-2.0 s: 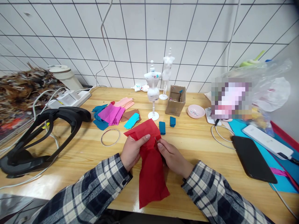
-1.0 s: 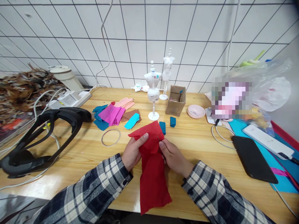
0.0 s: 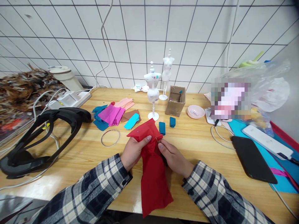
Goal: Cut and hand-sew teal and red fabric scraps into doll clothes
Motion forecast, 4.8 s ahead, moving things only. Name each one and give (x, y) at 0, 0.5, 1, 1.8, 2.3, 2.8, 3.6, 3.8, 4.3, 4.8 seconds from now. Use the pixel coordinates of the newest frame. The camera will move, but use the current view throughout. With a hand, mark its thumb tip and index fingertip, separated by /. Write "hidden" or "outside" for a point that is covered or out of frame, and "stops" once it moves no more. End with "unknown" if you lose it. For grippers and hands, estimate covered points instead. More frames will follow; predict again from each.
left hand: (152, 137)/(153, 132) (154, 139)/(154, 133) (154, 140)/(155, 135) (146, 134)/(151, 131) (150, 135)/(149, 128) (152, 137)/(150, 130) (151, 138)/(149, 126) (154, 140)/(152, 129) (154, 139)/(152, 130) (156, 141)/(154, 131)
right hand: (158, 144)/(154, 149) (159, 143)/(152, 143) (159, 143)/(155, 148) (160, 142)/(158, 150) (159, 143)/(159, 153) (159, 143)/(158, 152) (159, 143)/(154, 148) (160, 143)/(153, 146) (160, 142)/(153, 143) (161, 141)/(152, 138)

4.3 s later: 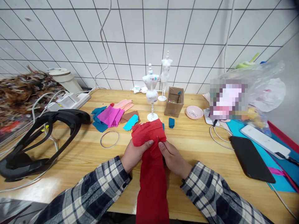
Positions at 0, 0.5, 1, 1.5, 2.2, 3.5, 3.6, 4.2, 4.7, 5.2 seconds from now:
large red fabric piece: (152, 171) (152, 172) (153, 172) (148, 172) (151, 173) (138, 168) (139, 168) (139, 171) stops
small thread snips: (159, 141) (159, 141) (161, 140) (158, 143) (170, 133) (158, 146) stops
left hand: (153, 140)/(151, 131) (155, 142)/(153, 132) (152, 140)/(152, 130) (149, 136)/(149, 130) (158, 151)/(162, 143) (149, 144)/(150, 141) (150, 145)/(151, 141) (151, 147)/(153, 142) (151, 148)/(154, 141) (153, 151)/(156, 144)
right hand: (159, 143)/(152, 144) (159, 142)/(152, 139) (160, 141)/(155, 145) (158, 144)/(154, 149) (168, 135)/(162, 140) (160, 142)/(159, 155) (160, 142)/(159, 155) (159, 143)/(163, 154) (158, 144)/(161, 154) (157, 145)/(163, 156)

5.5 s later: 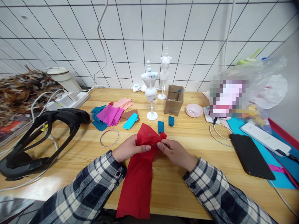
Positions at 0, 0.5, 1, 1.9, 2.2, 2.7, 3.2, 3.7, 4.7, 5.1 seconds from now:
left hand: (152, 147)/(156, 140) (152, 145)/(155, 141) (152, 147)/(155, 143) (150, 145)/(152, 141) (150, 145)/(153, 139) (152, 146)/(154, 140) (151, 143)/(154, 136) (151, 143)/(153, 136) (150, 137)/(154, 139) (154, 146)/(157, 140)

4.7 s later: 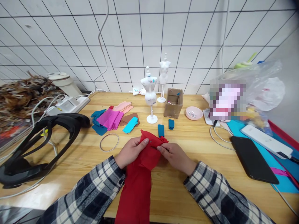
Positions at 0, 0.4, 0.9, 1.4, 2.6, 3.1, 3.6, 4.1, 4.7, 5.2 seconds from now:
large red fabric piece: (139, 177) (139, 179) (139, 180) (139, 182) (143, 186) (144, 185) (143, 184) (142, 187) (137, 187) (137, 173)
left hand: (151, 141)/(155, 143) (154, 150)/(157, 144) (154, 149)/(156, 141) (157, 153)/(160, 143) (153, 151)/(156, 141) (150, 149)/(153, 134) (149, 150)/(153, 134) (152, 152)/(157, 137) (154, 153)/(159, 138) (155, 153)/(159, 139)

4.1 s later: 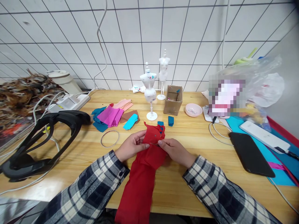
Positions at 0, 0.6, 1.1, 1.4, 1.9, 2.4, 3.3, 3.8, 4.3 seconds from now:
large red fabric piece: (142, 177) (137, 178) (136, 165) (136, 165) (137, 166) (137, 165) (100, 135) (108, 123) (108, 123)
small thread snips: (157, 143) (155, 145) (155, 145) (156, 144) (154, 146) (153, 145) (156, 139) (168, 133) (167, 134)
small red fabric piece: hidden hidden hidden hidden hidden hidden (143, 130) (153, 130) (146, 139)
left hand: (152, 147)/(156, 133) (154, 148)/(158, 134) (154, 148)/(158, 135) (154, 148)/(158, 136) (156, 151)/(159, 141) (157, 152)/(161, 138) (103, 117)/(100, 114) (140, 134)/(133, 115) (142, 131)/(145, 129)
right hand: (158, 141)/(163, 152) (156, 144)/(157, 152) (156, 143)/(160, 153) (156, 144)/(159, 153) (155, 145)/(158, 153) (155, 145)/(158, 154) (154, 143)/(157, 128) (162, 137)/(163, 136) (164, 138)/(163, 136)

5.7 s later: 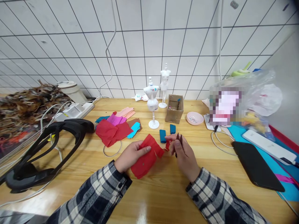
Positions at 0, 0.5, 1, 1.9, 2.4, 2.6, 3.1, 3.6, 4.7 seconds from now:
small thread snips: (179, 142) (160, 153) stops
small red fabric piece: (146, 157) (143, 146) (146, 151) (146, 156) (148, 156) (149, 155) (149, 155) (149, 154) (152, 155)
right hand: (174, 140)/(167, 139) (161, 150)/(159, 160) (160, 152)/(159, 163) (160, 151)/(160, 163) (160, 152)/(161, 160) stops

